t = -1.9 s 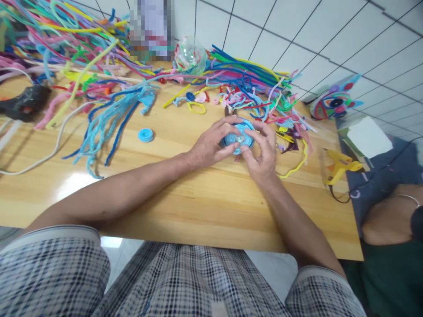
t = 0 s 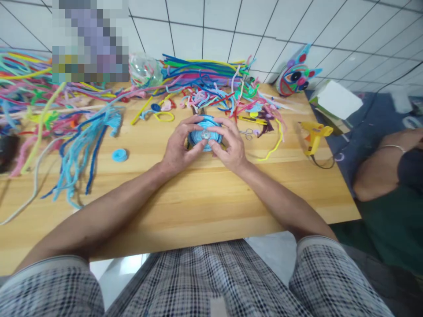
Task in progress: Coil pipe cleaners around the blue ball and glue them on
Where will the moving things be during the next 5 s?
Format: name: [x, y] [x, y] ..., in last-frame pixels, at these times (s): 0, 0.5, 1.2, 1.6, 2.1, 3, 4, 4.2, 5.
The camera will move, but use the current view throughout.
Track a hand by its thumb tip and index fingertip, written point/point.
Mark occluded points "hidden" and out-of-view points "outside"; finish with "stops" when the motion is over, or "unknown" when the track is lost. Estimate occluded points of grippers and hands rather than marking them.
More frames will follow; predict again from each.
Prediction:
left hand: [207, 144]/[203, 130] [205, 141]/[205, 119] [204, 139]/[205, 119] [208, 136]/[206, 120] [207, 136]/[208, 119] [208, 134]/[208, 118] [207, 135]/[209, 117] [209, 138]/[210, 118] [212, 137]/[210, 110]
right hand: [208, 141]/[205, 129] [208, 138]/[203, 124] [208, 139]/[206, 116] [208, 144]/[209, 117] [214, 140]/[206, 125] [212, 140]/[206, 124] [210, 142]/[205, 121] [206, 146]/[213, 113] [203, 145]/[208, 113]

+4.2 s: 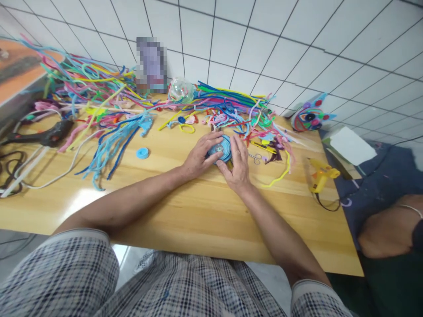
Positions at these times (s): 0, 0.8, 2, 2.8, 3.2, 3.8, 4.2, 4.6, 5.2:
left hand: [220, 156]/[225, 140] [223, 156]/[226, 133] [221, 158]/[227, 136] [221, 156]/[226, 136] [222, 157]/[228, 136] [222, 158]/[220, 148] [223, 157]/[219, 147] [222, 157]/[220, 146] [213, 150]/[220, 146]
right hand: [216, 162]/[228, 136] [213, 160]/[225, 135] [214, 159]/[225, 137] [213, 159]/[225, 136] [213, 159]/[225, 136] [213, 160]/[225, 137] [213, 160]/[225, 137] [212, 161]/[225, 137] [215, 161]/[220, 140]

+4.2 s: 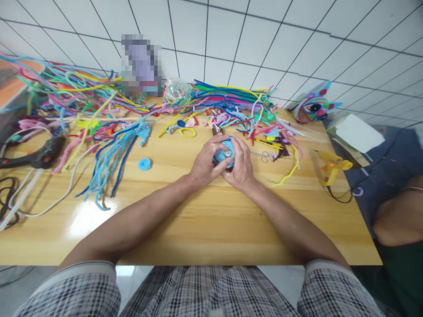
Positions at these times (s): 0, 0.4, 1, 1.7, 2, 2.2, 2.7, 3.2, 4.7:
left hand: [231, 160]/[226, 150] [231, 160]/[227, 149] [221, 154]/[227, 148] stops

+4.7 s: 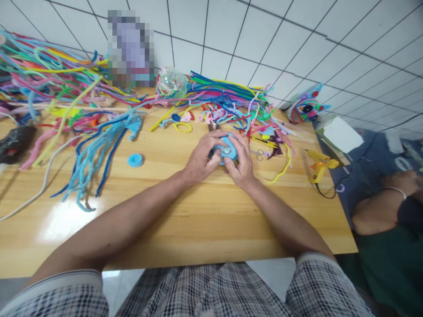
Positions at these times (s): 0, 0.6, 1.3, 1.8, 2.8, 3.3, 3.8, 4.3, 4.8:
dark blue pipe cleaner: hidden hidden hidden hidden hidden hidden [219, 93] [256, 76] [275, 73]
right hand: [225, 158]/[228, 136] [225, 158]/[228, 135] [225, 159]/[227, 135] [224, 158]/[225, 135] [227, 159]/[227, 136] [251, 117]/[246, 116] [224, 92]/[223, 93] [277, 51]/[275, 58] [306, 38]/[305, 42]

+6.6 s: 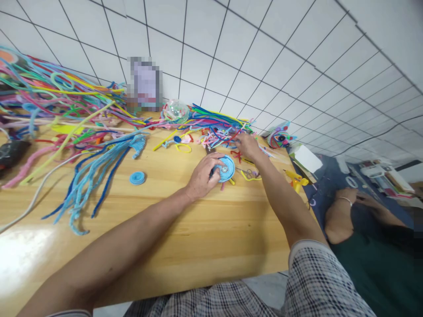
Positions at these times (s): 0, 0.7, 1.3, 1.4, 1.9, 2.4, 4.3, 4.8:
green and white pipe cleaner tangle: [246, 134] [246, 134] [246, 134] [246, 134] [246, 134] [246, 134] [268, 131] [269, 132]
right hand: [235, 143]/[230, 142] [237, 129]/[233, 125] [250, 137]/[247, 140] [253, 134]/[250, 136] [261, 134]/[259, 132] [262, 121]/[263, 125] [268, 122]/[269, 130] [268, 122]/[270, 131]

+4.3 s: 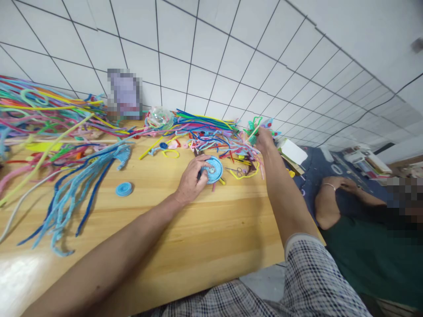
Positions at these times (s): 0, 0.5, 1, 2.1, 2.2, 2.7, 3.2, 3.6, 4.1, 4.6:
green and white pipe cleaner tangle: [253, 129] [253, 130] [235, 137] stops
left hand: [205, 172]/[210, 167] [205, 171]/[211, 168] [206, 171]/[212, 168] [208, 173]/[212, 164] [208, 173]/[211, 163] [206, 171]/[207, 159] [204, 169]/[205, 156] [203, 166]/[205, 157] [197, 159]/[198, 158] [155, 153]/[155, 148]
right hand: [252, 121]/[254, 129] [252, 121]/[255, 130] [252, 133]/[249, 137] [241, 143]/[241, 146] [235, 144]/[235, 147] [211, 198]/[206, 200] [205, 200]/[201, 203] [202, 203]/[199, 206] stops

